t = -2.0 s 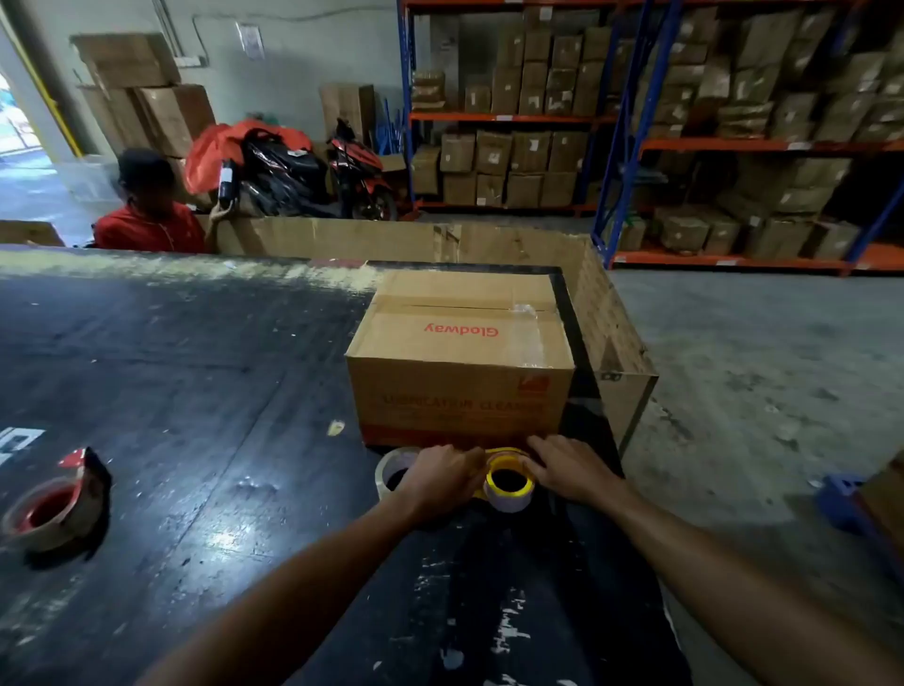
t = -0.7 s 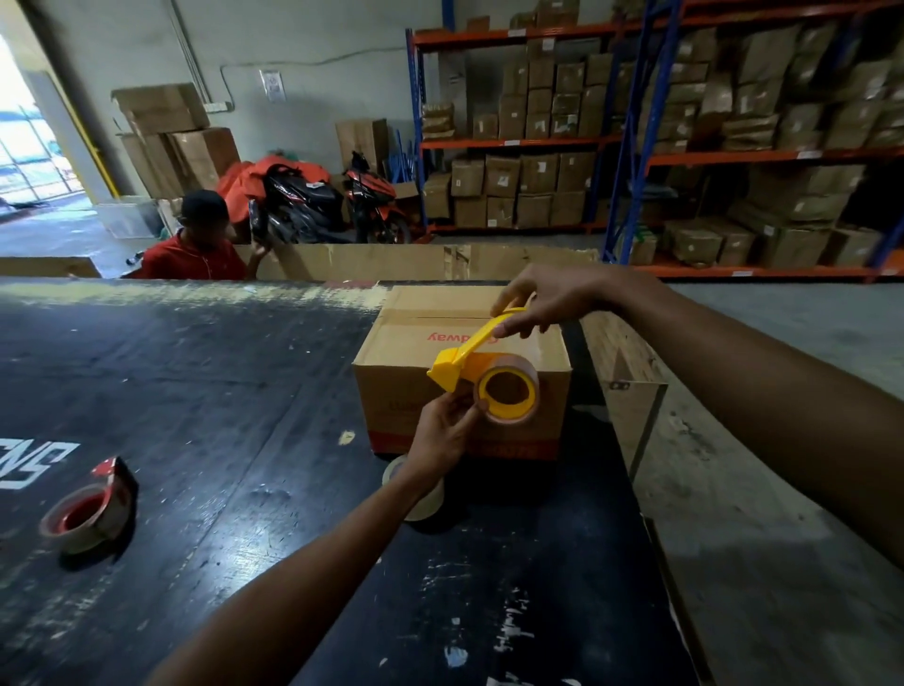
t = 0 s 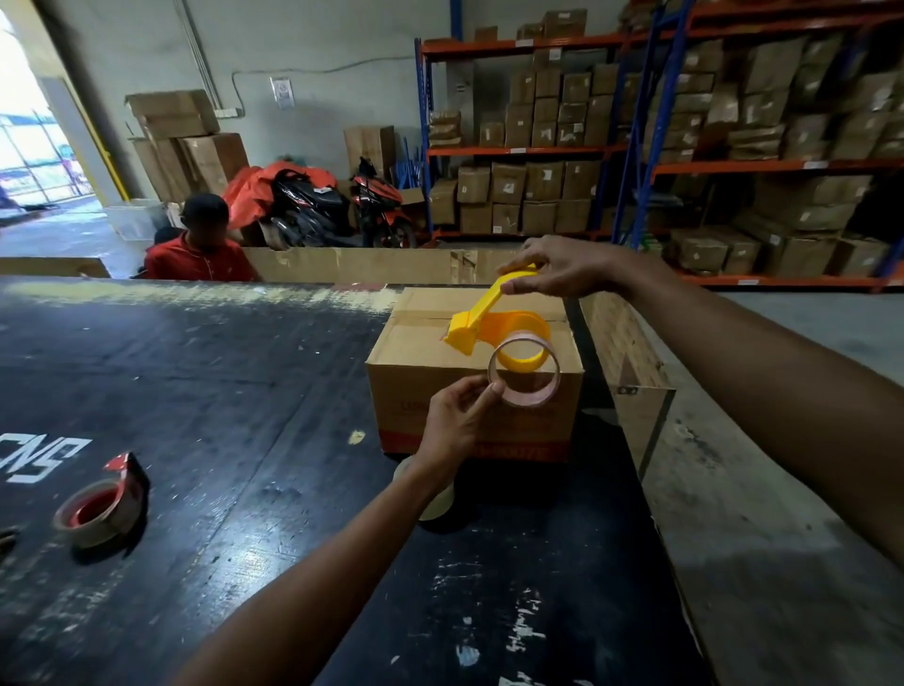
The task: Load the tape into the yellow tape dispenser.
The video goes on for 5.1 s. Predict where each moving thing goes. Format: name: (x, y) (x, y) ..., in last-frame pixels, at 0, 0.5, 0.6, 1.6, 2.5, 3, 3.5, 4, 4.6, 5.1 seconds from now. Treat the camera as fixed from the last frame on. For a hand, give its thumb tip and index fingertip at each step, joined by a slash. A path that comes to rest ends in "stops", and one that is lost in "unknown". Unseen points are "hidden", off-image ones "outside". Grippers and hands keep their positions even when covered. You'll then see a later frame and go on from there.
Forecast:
yellow tape dispenser: (497, 325) (490, 322) (492, 323) (494, 314) (478, 314) (481, 308) (461, 286) (476, 289) (504, 287) (506, 302)
empty white tape core: (524, 371) (534, 493) stops
full roll of clear tape: (427, 491) (427, 491) (427, 491) (426, 482) (494, 370) (486, 340) (478, 308) (495, 316) (520, 315) (527, 326)
left hand: (495, 386)/(500, 379) (518, 483)/(509, 513) (515, 481)/(508, 512) (459, 500)/(399, 465) (538, 393)/(455, 344) unknown
right hand: (504, 285)/(497, 273) (507, 269)/(498, 264) (510, 267)/(499, 264) (499, 262)/(492, 259) (494, 264)/(488, 261) (504, 253)/(494, 255) (501, 249)/(485, 249) (482, 301)/(476, 267) (511, 293)/(503, 261) (517, 307)/(495, 262)

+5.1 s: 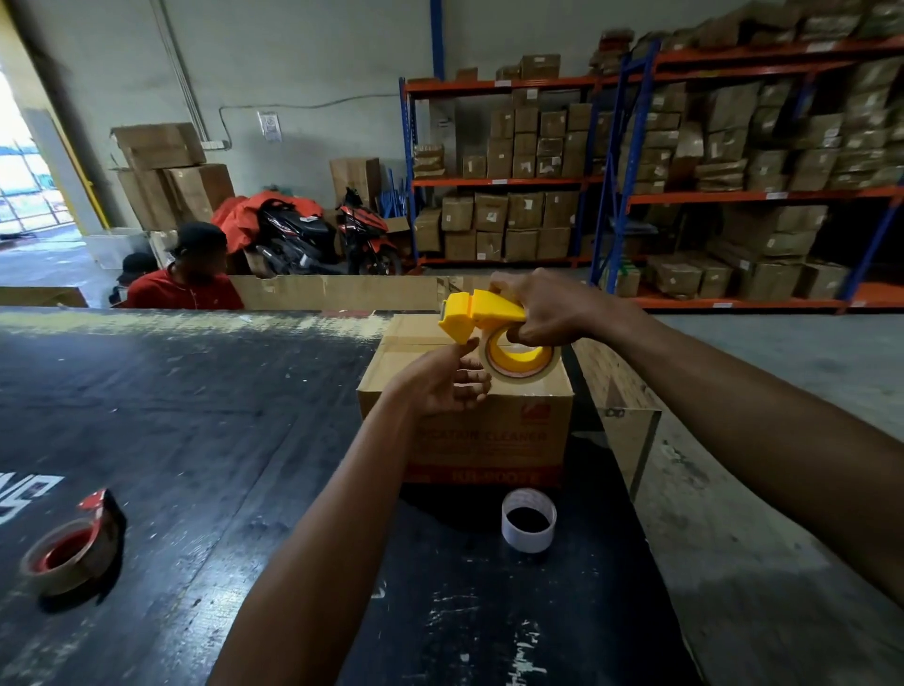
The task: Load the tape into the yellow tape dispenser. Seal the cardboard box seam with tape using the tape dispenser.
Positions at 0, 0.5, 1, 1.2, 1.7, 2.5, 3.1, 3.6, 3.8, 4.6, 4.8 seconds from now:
yellow tape dispenser: (497, 328) (500, 332) (498, 336) (500, 332) (515, 361) (529, 348) (519, 368) (517, 368) (519, 369) (519, 370) (523, 376)
full roll of clear tape: (518, 351) (524, 353) (521, 357) (520, 357) (528, 385) (549, 379) (541, 390) (538, 387) (540, 388) (540, 383) (545, 393)
left hand: (480, 342)/(486, 368) (480, 350)/(486, 358) (477, 350)/(483, 367) (475, 345)/(487, 357) (467, 329)/(471, 346) (527, 319)/(518, 331) (522, 328)/(517, 334) (522, 330)/(519, 333) (524, 331)/(517, 333) (517, 362)/(533, 342) (523, 359)/(535, 344)
right hand: (508, 333)/(486, 290) (514, 331)/(488, 280) (512, 340)/(491, 285) (512, 337)/(485, 279) (519, 365)/(498, 311) (514, 339)/(534, 325) (509, 353)/(536, 356) (507, 353)/(533, 351) (507, 353)/(534, 352) (507, 351)/(533, 349) (508, 358)/(541, 360)

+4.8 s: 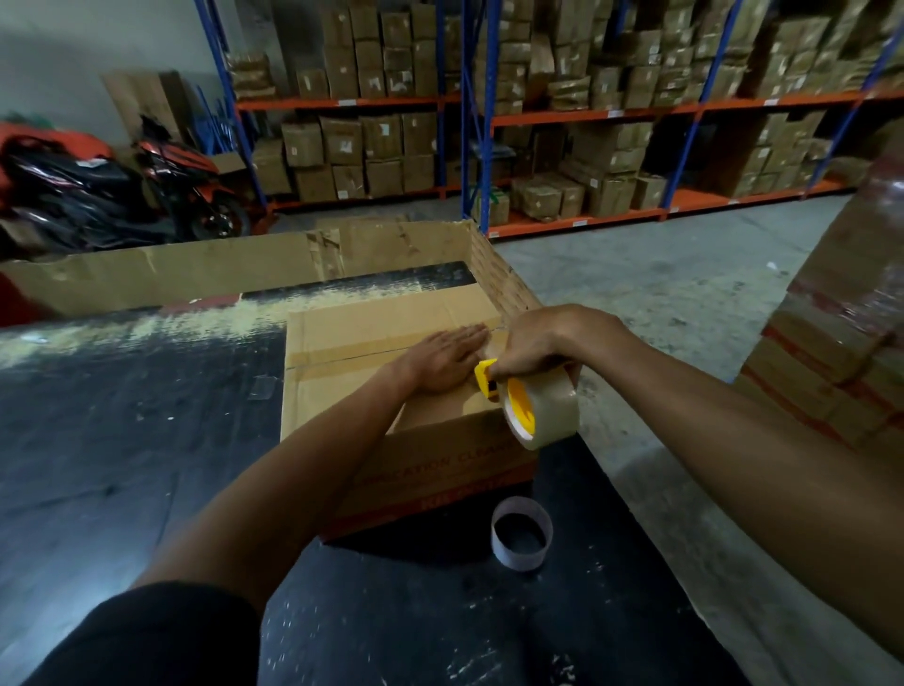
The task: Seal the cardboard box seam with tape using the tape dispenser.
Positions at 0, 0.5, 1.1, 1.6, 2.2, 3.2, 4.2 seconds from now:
yellow tape dispenser: (507, 390) (512, 399) (521, 414) (534, 430) (535, 460) (376, 550) (381, 556)
full roll of clear tape: (540, 409) (544, 413) (555, 427) (569, 449) (569, 480) (402, 574) (404, 571)
left hand: (480, 353)/(484, 328) (490, 365)/(483, 325) (495, 378)/(493, 337) (505, 384)/(492, 338) (512, 387)/(492, 338) (347, 374)/(330, 351) (334, 368)/(330, 369)
right hand: (485, 372)/(523, 365) (493, 372)/(526, 353) (501, 388)/(535, 362) (512, 405)/(551, 390) (536, 445)/(543, 450) (379, 551)/(377, 524) (411, 541)/(393, 526)

